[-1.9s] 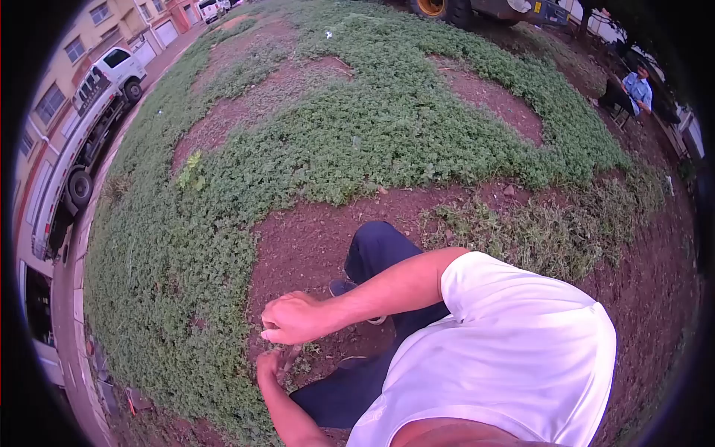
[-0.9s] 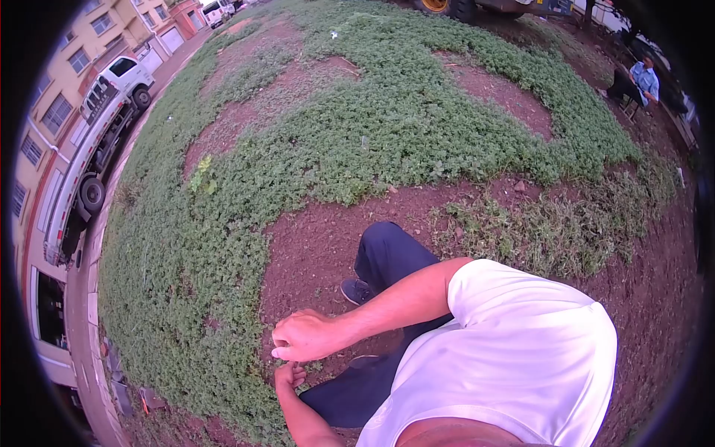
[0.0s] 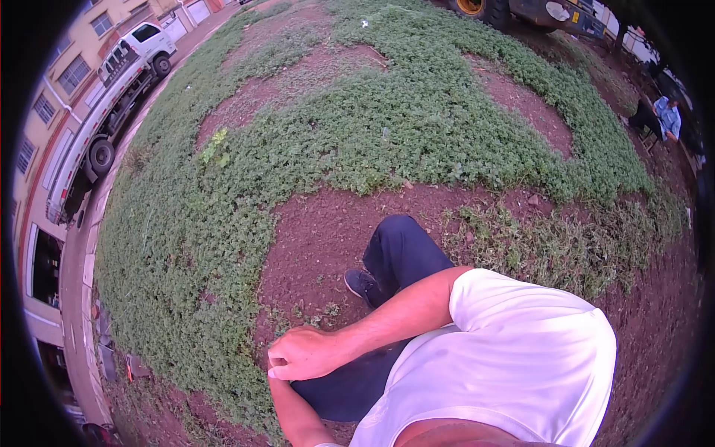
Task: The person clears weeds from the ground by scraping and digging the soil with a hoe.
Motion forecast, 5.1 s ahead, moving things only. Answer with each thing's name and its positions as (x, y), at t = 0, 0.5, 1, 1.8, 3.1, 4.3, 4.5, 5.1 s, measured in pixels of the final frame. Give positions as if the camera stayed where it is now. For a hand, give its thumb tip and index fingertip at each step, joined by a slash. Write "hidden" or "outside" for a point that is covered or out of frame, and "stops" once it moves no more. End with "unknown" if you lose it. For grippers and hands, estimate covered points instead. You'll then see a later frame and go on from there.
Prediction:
wooden-handled hoe: hidden (267, 425) outside (281, 424) (328, 407) (332, 396) (329, 403) (305, 413)
left hand: (287, 344)/(294, 352) (247, 439)/outside unknown
right hand: (277, 373)/(286, 365) (230, 402)/(231, 402) outside (237, 419)/(238, 409) (342, 373)/(356, 371) (362, 361)/(377, 359) (358, 363)/(371, 360) (323, 398)/(335, 396)

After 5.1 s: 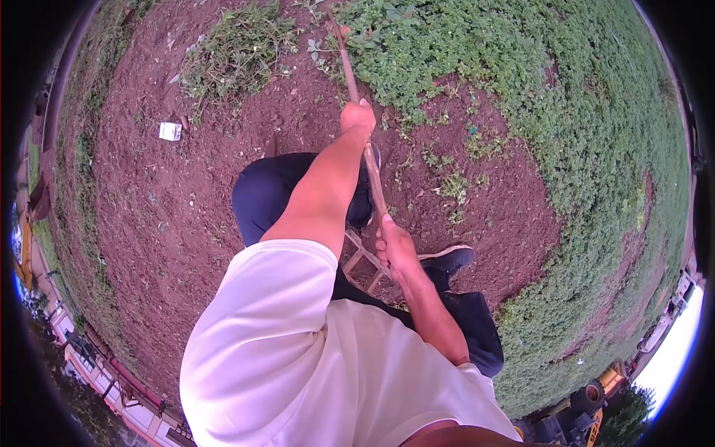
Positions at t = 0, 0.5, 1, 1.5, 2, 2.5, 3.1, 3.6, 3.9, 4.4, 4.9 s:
wooden-handled hoe: (364, 134) (385, 223) (374, 150) (411, 234) (396, 230) (387, 161) (409, 254) (417, 159) (426, 209) (428, 233) (413, 216)
orange brick fragment: (343, 31) (366, 117) (344, 48) (380, 111) (378, 90) (363, 56) (388, 142) (367, 43) stops
left hand: (365, 100)/(360, 112) (393, 206)/(383, 210) (375, 115)/(375, 128) (421, 219)/(413, 224) (406, 191)/(397, 198) (389, 134)/(384, 143) (417, 245)/(408, 250) (419, 138)/(411, 146) (427, 207)/(418, 208) (433, 220)/(424, 222) (417, 204)/(409, 207)
right hand: (387, 216)/(381, 236) (417, 329)/(408, 345) (403, 252)/(395, 267) (420, 349)/(407, 361) (416, 336)/(404, 345) (406, 255)/(395, 271) (423, 361)/(411, 374) (434, 261)/(421, 276) (439, 324)/(428, 341) (435, 345)/(424, 357) (425, 322)/(415, 339)

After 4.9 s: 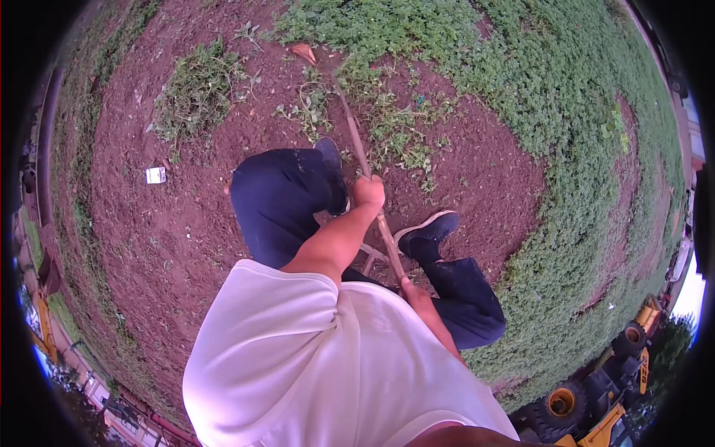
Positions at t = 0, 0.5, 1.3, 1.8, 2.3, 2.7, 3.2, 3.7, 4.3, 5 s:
wooden-handled hoe: (371, 186) (366, 148) (384, 155) (387, 175) (394, 211) (399, 215) (408, 221) (386, 187) (388, 82) (455, 90)
left hand: (376, 176)/(372, 182) (369, 132)/(365, 140) (388, 147)/(383, 154) (391, 156)/(391, 163) (395, 167)/(393, 177) (373, 151)/(390, 159) (399, 172)/(399, 177) (404, 154)/(403, 163) (411, 89)/(410, 90) (443, 96)/(441, 101)
right hand: (406, 282)/(403, 303) (402, 236)/(394, 257) (419, 248)/(411, 269) (418, 283)/(418, 286) (417, 311)/(429, 290) (423, 317)/(435, 297) (427, 321)/(429, 307) (471, 353)/(474, 336) (523, 347)/(514, 345) (517, 353)/(509, 350)

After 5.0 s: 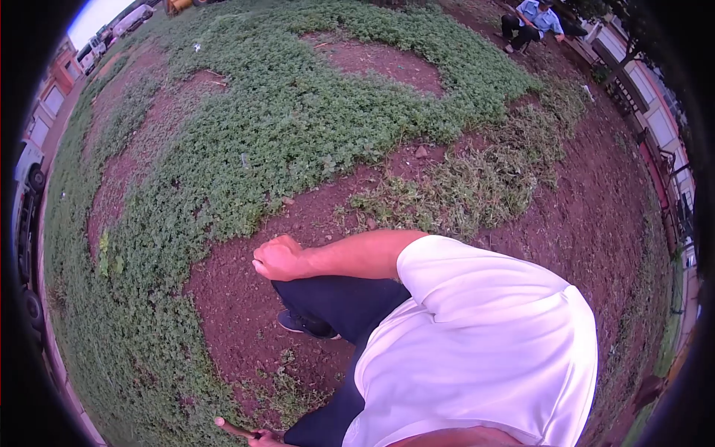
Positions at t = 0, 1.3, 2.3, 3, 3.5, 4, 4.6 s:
wooden-handled hoe: (240, 432) outside outside stops
left hand: (249, 431)/(251, 431) outside outside outside outside outside outside

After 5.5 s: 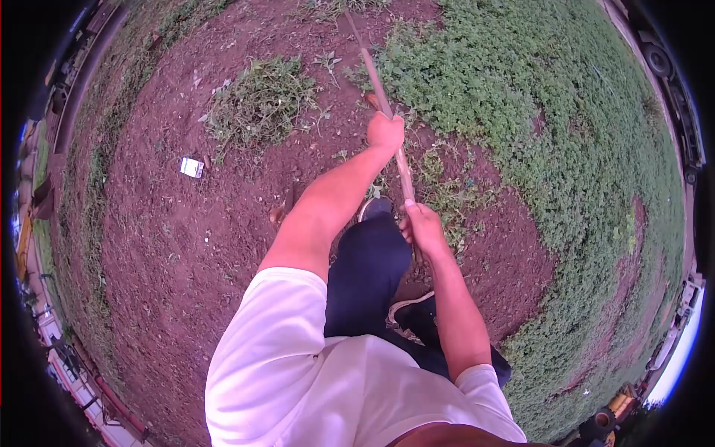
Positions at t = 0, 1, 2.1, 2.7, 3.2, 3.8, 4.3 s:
wooden-handled hoe: (388, 118) (377, 138) (393, 143) (391, 142) (400, 125) (402, 166) (413, 135)
left hand: (396, 116)/(387, 122) (378, 129)/(374, 136) (397, 136)/(394, 143) (395, 133)/(392, 140) (402, 105)/(400, 114) (408, 160)/(406, 168) (414, 118)/(412, 126)
right hand: (409, 202)/(402, 213) (406, 219)/(401, 234) (414, 223)/(408, 239) (419, 229)/(414, 244) (413, 185)/(407, 202) (428, 261)/(422, 277) (429, 200)/(421, 218)

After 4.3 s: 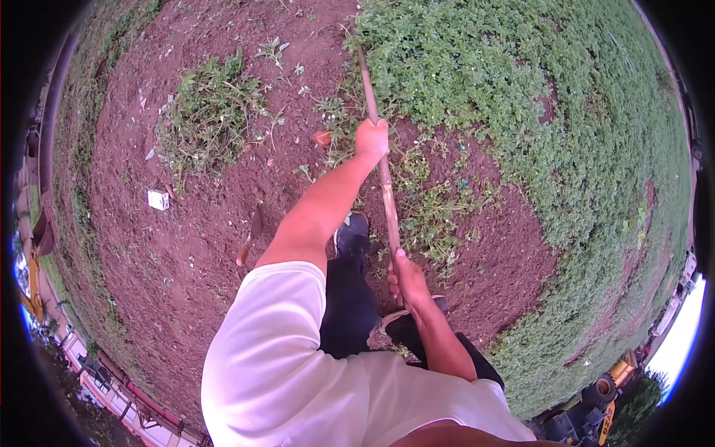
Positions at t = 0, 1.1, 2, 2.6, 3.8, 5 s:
wooden-handled hoe: (381, 153) (387, 150) (404, 240) (407, 220) (436, 226) (445, 257)
left hand: (383, 120)/(382, 131) (388, 113)/(386, 119) (402, 216)/(392, 220) (411, 186)/(406, 188) (434, 191)/(430, 197) (449, 243)/(443, 243)
right hand: (401, 251)/(392, 270) (410, 258)/(402, 275) (417, 337)/(405, 353) (424, 315)/(414, 331) (447, 330)/(436, 344) (451, 377)/(438, 391)

